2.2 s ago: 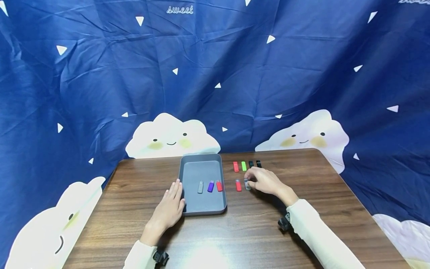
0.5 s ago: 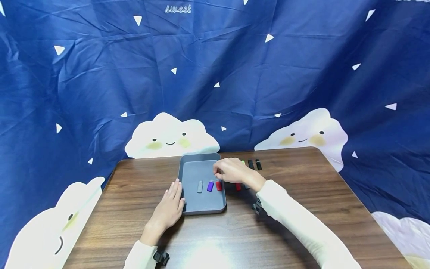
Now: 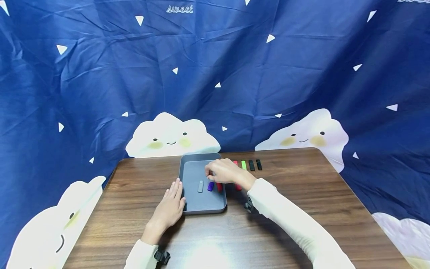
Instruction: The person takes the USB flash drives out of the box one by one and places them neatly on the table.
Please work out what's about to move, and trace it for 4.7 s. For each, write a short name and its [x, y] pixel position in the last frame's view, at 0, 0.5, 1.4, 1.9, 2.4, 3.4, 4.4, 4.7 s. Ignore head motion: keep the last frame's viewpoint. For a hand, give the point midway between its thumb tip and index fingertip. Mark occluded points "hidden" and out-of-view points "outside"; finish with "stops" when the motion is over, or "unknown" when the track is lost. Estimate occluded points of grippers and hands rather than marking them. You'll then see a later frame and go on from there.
gray USB flash drive: [200, 187] [200, 187] [200, 187] hidden hidden [201, 183] [210, 182] [213, 181]
right hand: [213, 177] [209, 180] [206, 183] [204, 187] [204, 184] [206, 184] [213, 181] [216, 181]

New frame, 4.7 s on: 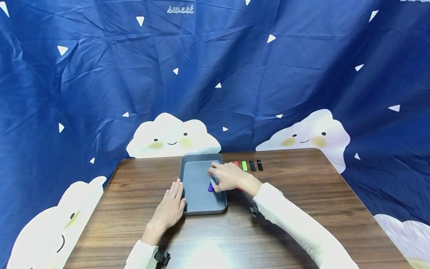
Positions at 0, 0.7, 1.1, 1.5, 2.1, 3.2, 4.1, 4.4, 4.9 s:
gray USB flash drive: [214, 182] [224, 180] [231, 179] [238, 178] [249, 178] [256, 181] [256, 183] stops
right hand: [217, 181] [227, 179] [234, 177] [241, 176] [252, 177] [260, 179] [260, 182] [260, 181] [258, 177]

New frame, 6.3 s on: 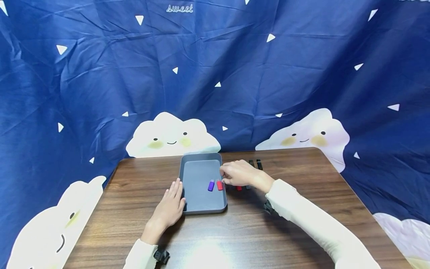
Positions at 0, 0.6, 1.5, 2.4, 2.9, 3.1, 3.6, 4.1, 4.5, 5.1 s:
purple USB flash drive: [211, 186] [211, 186] hidden hidden [210, 182] [211, 182] [214, 180] [218, 177] [225, 175] [237, 171]
right hand: [228, 179] [219, 181] [215, 185] [215, 181] [217, 181] [217, 182] [218, 180] [221, 177] [229, 174] [241, 171]

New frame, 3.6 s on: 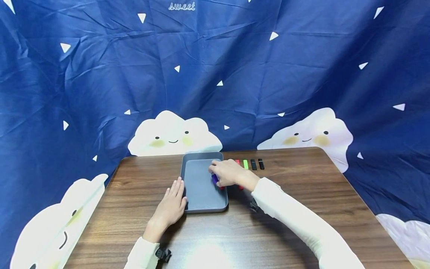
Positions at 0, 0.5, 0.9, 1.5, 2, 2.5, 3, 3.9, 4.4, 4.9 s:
purple USB flash drive: [215, 179] [220, 176] [226, 174] [238, 170] [247, 170] [255, 170] [263, 173] [267, 178] stops
right hand: [220, 179] [223, 176] [230, 173] [243, 171] [251, 169] [259, 170] [267, 173] [271, 178] stops

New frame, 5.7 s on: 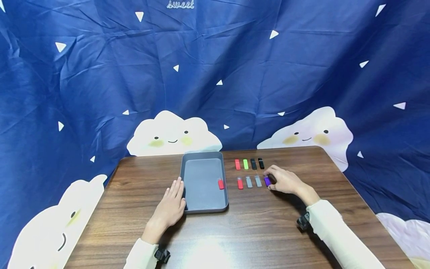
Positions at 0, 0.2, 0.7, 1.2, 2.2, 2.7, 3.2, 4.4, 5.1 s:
right hand: [271, 180] [271, 180] [269, 176] [262, 175] [235, 170] [227, 172] [223, 178] [225, 185] [226, 183]

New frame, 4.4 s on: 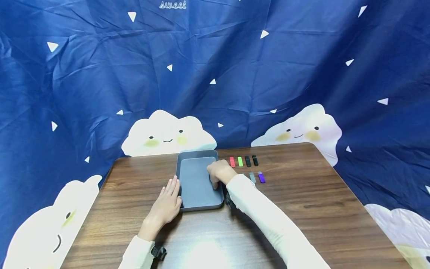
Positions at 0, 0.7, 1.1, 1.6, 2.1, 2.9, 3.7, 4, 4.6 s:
red USB flash drive: hidden hidden hidden hidden [214, 178] [218, 176] [226, 175] [231, 174] [242, 174]
right hand: [220, 183] [221, 180] [221, 181] [220, 180] [220, 179] [221, 177] [230, 174] [236, 174] [247, 173]

